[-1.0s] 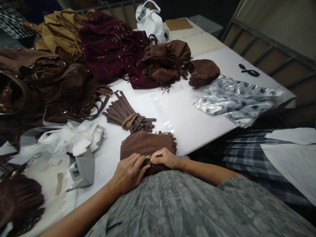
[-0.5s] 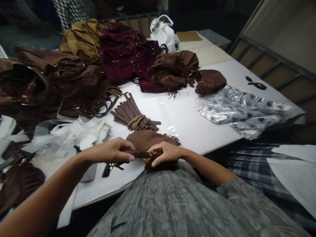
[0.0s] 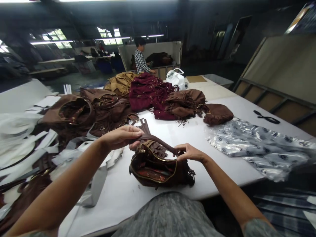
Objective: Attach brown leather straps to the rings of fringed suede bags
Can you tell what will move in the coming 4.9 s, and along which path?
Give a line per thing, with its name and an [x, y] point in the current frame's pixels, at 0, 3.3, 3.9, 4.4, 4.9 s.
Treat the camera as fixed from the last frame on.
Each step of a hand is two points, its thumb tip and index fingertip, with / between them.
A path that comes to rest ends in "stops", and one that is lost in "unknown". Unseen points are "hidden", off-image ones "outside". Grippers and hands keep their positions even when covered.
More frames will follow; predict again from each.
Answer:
brown fringed suede bag: [218, 113] [218, 113] [214, 111] [218, 108] [163, 151]
right hand: [176, 161]/[172, 156] [173, 164]/[170, 161] [204, 121]/[205, 115] [215, 97]/[214, 97] [191, 136]/[193, 135]

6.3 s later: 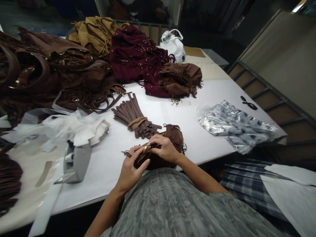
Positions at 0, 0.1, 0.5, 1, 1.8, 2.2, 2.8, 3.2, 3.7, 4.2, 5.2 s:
brown fringed suede bag: [165, 145] [165, 145] [168, 148] [170, 163] [170, 152] [171, 153] [171, 148] [171, 143] [175, 128] [175, 129] [174, 150]
brown leather strap: hidden hidden hidden hidden hidden hidden hidden hidden [145, 120] [148, 103] [134, 174]
left hand: [145, 157]/[147, 149] [142, 157]/[145, 151] [141, 153]/[140, 155] [131, 155]/[132, 157] [136, 152]/[137, 152] [138, 160]/[138, 163] [147, 156]/[146, 157] [138, 131]/[139, 132] [147, 125]/[147, 128] [152, 105]/[154, 106] [150, 163]/[144, 167]
right hand: [147, 150]/[148, 147] [149, 149]/[149, 147] [147, 158]/[145, 158] [144, 164]/[136, 153] [138, 163]/[139, 157] [141, 164]/[139, 161] [146, 170]/[144, 160] [151, 151]/[150, 153] [156, 143]/[155, 146] [157, 143]/[155, 146] [151, 163]/[149, 166]

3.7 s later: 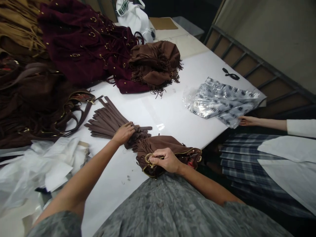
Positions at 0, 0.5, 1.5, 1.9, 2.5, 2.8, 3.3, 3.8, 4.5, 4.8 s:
brown fringed suede bag: [167, 153] [167, 154] [167, 164] [167, 165] [165, 161] [165, 159] [165, 159] [163, 159] [154, 179] [150, 173]
brown leather strap: [129, 128] [121, 120] [133, 213] [132, 208] [136, 205] [135, 211] [135, 208] [124, 219] [116, 205] [117, 208]
left hand: [135, 133]/[136, 136] [128, 121]/[131, 120] [149, 191]/[144, 195] [145, 190]/[142, 190] [144, 184]/[140, 192] [141, 182]/[137, 191] [137, 181]/[133, 189] [135, 187]/[136, 178] [137, 196]/[132, 210] [133, 194]/[130, 213]
right hand: [150, 161]/[149, 162] [150, 161]/[149, 163] [150, 188]/[149, 189] [152, 206]/[141, 185] [146, 193]/[143, 184] [147, 199]/[142, 180] [141, 199]/[140, 183] [139, 200]/[138, 187] [141, 217]/[131, 201] [140, 227]/[133, 199]

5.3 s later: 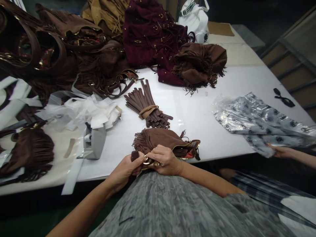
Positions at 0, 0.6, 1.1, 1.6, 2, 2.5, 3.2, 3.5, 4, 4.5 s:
brown fringed suede bag: [164, 144] [161, 144] [160, 144] [161, 146] [159, 147] [164, 144] [170, 143] [174, 143] stops
brown leather strap: [135, 156] [142, 165] [142, 166] [118, 172] [144, 169] [141, 162] [144, 154] [127, 165] [142, 140] [141, 143]
left hand: [145, 155]/[143, 162] [152, 159]/[148, 158] [149, 157]/[149, 159] [148, 162]/[147, 166] [148, 164]/[147, 169] [138, 165]/[140, 165] [143, 153]/[139, 155] [147, 143]/[141, 151] [149, 144]/[148, 139] [149, 149]/[146, 148]
right hand: [146, 166]/[145, 160] [147, 168]/[145, 162] [149, 168]/[147, 162] [149, 173]/[148, 165] [152, 171]/[150, 165] [150, 158]/[145, 151] [149, 154]/[150, 143] [151, 153]/[154, 138] [161, 149]/[161, 139] [155, 150]/[152, 140]

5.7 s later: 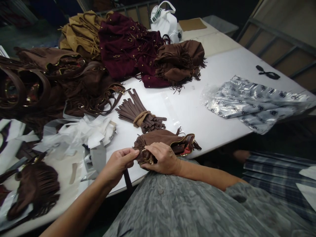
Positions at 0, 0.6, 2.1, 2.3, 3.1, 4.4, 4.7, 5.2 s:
brown fringed suede bag: [165, 144] [164, 143] hidden [165, 143] [161, 144] stops
brown leather strap: [127, 176] [135, 175] hidden [138, 166] [131, 172] [137, 161] [134, 170] [131, 169]

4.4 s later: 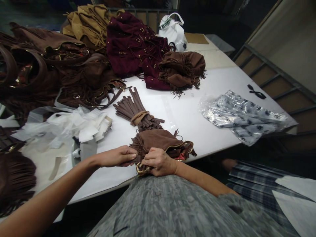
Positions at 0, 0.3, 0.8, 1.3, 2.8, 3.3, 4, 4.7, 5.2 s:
brown fringed suede bag: [160, 145] [157, 146] [157, 144] [160, 144] [170, 133] [170, 135] [162, 137] [159, 137] [154, 136]
brown leather strap: [135, 159] [132, 168] [128, 167] [96, 148] [141, 138] [152, 139] [156, 159] [157, 143] [156, 139]
left hand: [140, 157]/[129, 164] [138, 166]/[128, 175] [138, 160]/[132, 171] [131, 157]/[127, 164] [116, 123]/[117, 124] [137, 132]/[134, 128] [161, 161]/[156, 165] [169, 143]/[166, 145] [166, 141]/[163, 139]
right hand: [144, 169]/[143, 167] [145, 174]/[140, 174] [141, 165]/[141, 160] [139, 166]/[140, 164] [162, 124]/[149, 134] [176, 142]/[164, 144] [188, 152]/[183, 143] [170, 137]/[166, 138] [167, 133]/[166, 132]

